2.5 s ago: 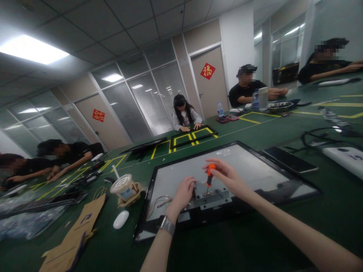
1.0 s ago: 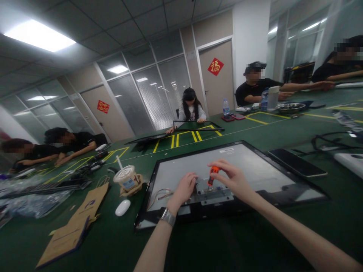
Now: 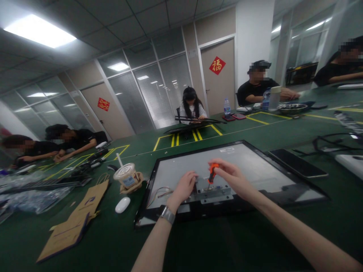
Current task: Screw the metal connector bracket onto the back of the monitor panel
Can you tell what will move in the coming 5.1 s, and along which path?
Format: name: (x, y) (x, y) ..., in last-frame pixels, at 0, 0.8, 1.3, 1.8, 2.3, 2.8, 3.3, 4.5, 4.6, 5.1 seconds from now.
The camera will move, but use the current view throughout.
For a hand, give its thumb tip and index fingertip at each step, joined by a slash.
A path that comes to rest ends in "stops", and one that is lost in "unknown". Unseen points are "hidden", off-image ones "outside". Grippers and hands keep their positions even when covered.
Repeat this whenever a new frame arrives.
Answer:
orange and black screwdriver: (212, 177) (211, 174) (227, 168) (225, 169) stops
right hand: (215, 167)/(207, 163) (215, 167)/(208, 156) (222, 160)/(223, 154) (219, 162)/(220, 156) (221, 161)/(216, 160) (221, 159)/(218, 164) (220, 160)/(217, 162) (220, 160)/(217, 160) (222, 159)/(216, 158) (224, 157)/(218, 158)

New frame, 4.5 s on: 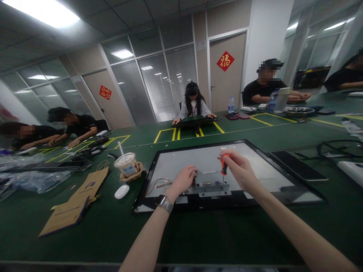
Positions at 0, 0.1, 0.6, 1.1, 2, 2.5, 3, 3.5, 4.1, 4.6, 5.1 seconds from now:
right hand: (223, 156)/(219, 156) (224, 155)/(219, 153) (227, 153)/(220, 154) (226, 154)/(220, 156) (225, 154)/(220, 156) (224, 155)/(220, 156) (221, 158)/(217, 155) (219, 161)/(214, 152) stops

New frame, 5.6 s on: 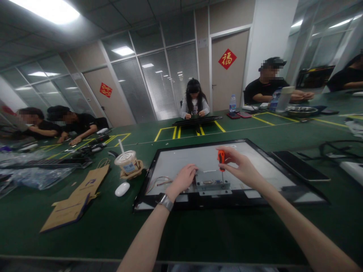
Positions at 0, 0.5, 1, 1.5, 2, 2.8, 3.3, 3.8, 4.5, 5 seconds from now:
orange and black screwdriver: (222, 164) (218, 163) (211, 170) (208, 170) (209, 172) (210, 169) (211, 168) stops
right hand: (220, 163)/(215, 150) (218, 162)/(219, 148) (211, 168)/(211, 155) (210, 170)/(206, 159) (210, 168)/(205, 166) (212, 167)/(208, 158) (213, 170)/(209, 157) (213, 169)/(209, 156) (214, 169)/(211, 157) (215, 166)/(212, 153)

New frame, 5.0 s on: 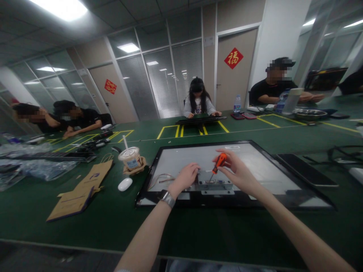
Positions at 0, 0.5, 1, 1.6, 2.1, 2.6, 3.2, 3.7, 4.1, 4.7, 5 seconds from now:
orange and black screwdriver: (217, 166) (234, 165) (246, 165) (263, 163) stops
metal connector bracket: (216, 183) (216, 183) (216, 183) (216, 179) (211, 172) (211, 173) (216, 181) (215, 178) (216, 181) stops
left hand: (197, 168)/(202, 170) (196, 169)/(201, 170) (202, 175)/(201, 170) (202, 187)/(200, 171) (200, 177)/(199, 164) (201, 177)/(199, 163) (203, 188)/(202, 170) (202, 186)/(202, 168) (203, 189)/(202, 171) (204, 188)/(204, 172) (208, 188)/(206, 172)
right hand: (218, 166)/(216, 153) (251, 159)/(235, 149) (237, 169)/(229, 160) (231, 184)/(222, 167) (224, 175)/(218, 164) (223, 176)/(217, 163) (232, 186)/(223, 169) (232, 183)/(223, 168) (232, 185)/(224, 171) (229, 186)/(220, 171) (226, 186)/(219, 172)

